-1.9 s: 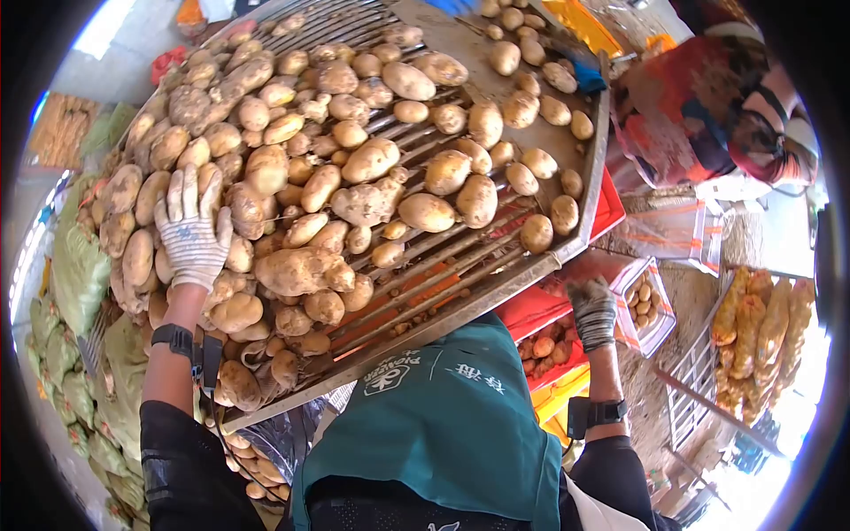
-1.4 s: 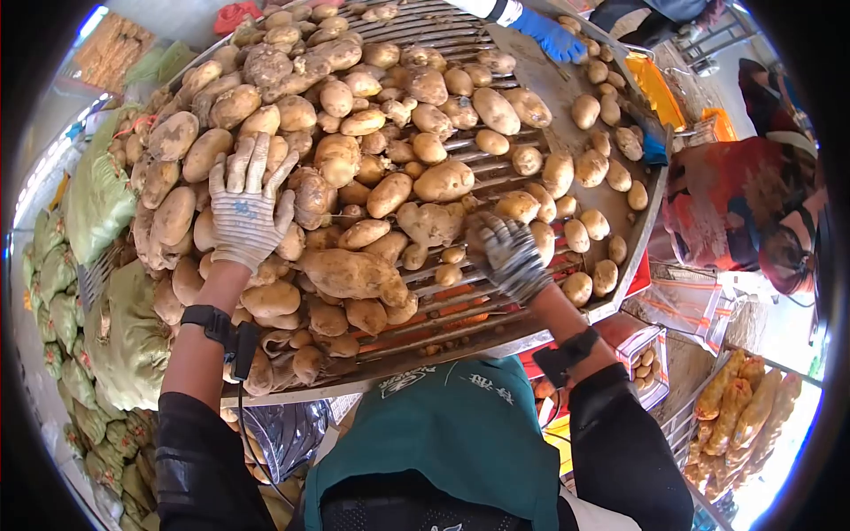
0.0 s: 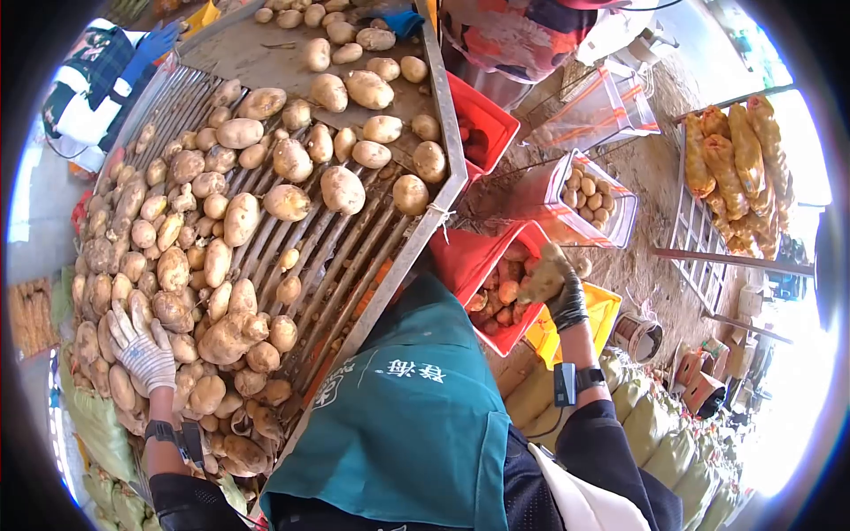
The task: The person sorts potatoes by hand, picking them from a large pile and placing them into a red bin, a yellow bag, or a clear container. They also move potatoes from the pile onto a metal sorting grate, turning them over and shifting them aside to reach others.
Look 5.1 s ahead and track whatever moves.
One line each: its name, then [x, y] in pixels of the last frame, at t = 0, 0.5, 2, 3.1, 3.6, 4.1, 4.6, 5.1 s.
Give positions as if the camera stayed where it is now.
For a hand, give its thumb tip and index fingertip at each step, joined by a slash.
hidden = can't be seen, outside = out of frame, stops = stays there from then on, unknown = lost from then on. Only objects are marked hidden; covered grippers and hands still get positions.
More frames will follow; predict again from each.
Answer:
knobby misshapen potato: [543, 277] [549, 308] [504, 276] hidden hidden hidden hidden hidden
long lumpy potato: [232, 336] [232, 336] [232, 336] [227, 339] [253, 334] [504, 366] [586, 326] hidden
left hand: [148, 321]/[129, 297] [147, 319]/[129, 295] [149, 319]/[129, 294] [153, 324]/[131, 298] [150, 324]/[130, 298] [152, 323]/[128, 300] [140, 339]/[115, 314] [138, 346]/[102, 328]
right hand: [560, 259]/[546, 252] [577, 291]/[548, 287] [508, 283]/[511, 276] [248, 330]/[241, 304] [281, 356]/[270, 350] [514, 363]/[495, 366] [600, 336]/[587, 332] [409, 265]/[402, 244]

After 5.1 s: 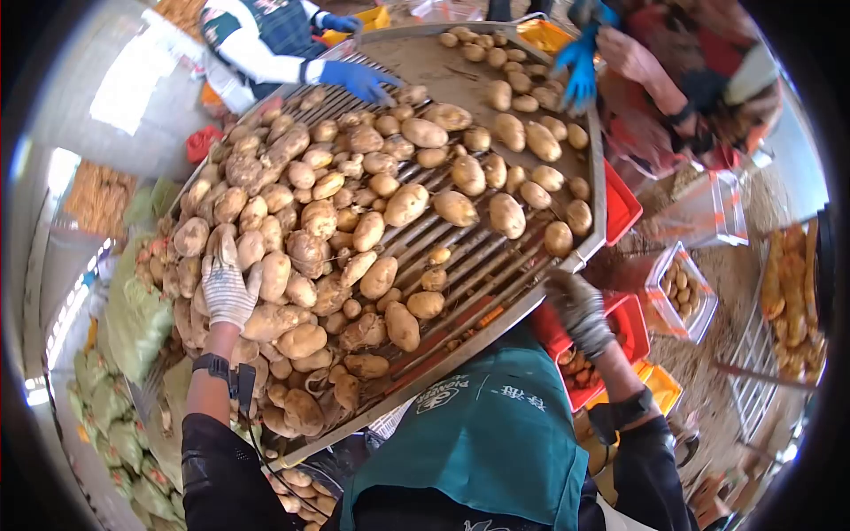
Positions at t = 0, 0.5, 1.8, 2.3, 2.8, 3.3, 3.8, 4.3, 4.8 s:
smooth oval potato: [405, 204] [398, 206] [443, 327] [345, 367] [377, 407] [353, 486] [322, 521] stops
left hand: [256, 266]/[225, 230] [257, 267]/[225, 234] [279, 286]/[244, 250] [298, 359]/[348, 343] [326, 414]/[352, 393] [311, 499]/[316, 479] [291, 527]/[296, 521] [287, 527]/outside outside
right hand: [551, 292]/[551, 273] [403, 223]/[385, 175] [519, 303]/[444, 283] [409, 323]/[392, 318] [329, 343]/[318, 326] [464, 300]/[452, 270] [446, 304]/[449, 279] [462, 290]/[463, 265] [457, 303]/[466, 273]

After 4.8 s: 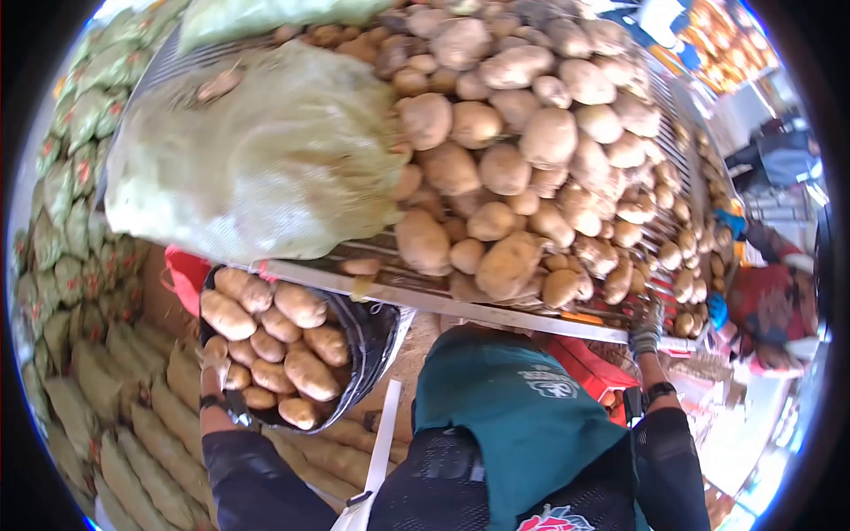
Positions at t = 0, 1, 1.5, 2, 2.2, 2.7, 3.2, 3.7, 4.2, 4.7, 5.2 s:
large dirt-patched oval potato: [509, 265] [512, 253] [660, 295] [653, 298] [660, 314] [685, 292] [668, 278] [679, 285] [660, 268] [680, 304] [669, 309]
left hand: [219, 373]/[199, 370] [532, 283]/[545, 227] [682, 322]/[669, 244] [686, 243]/[664, 240] [699, 265]/[686, 248] [711, 265]/[694, 266] [700, 237]/[691, 260] [705, 259]/[692, 267] [690, 238]/[679, 251] [683, 242]/[665, 241] [688, 270]/[699, 291]
right hand: [638, 302]/[649, 289] [641, 306]/[656, 291] [685, 285]/[663, 261] [693, 282]/[681, 273] [695, 297]/[680, 286] [732, 312]/[709, 268] [745, 323]/[710, 270] [688, 323]/[704, 301] [711, 304]/[707, 284] [718, 299]/[697, 264] [727, 310]/[708, 269]

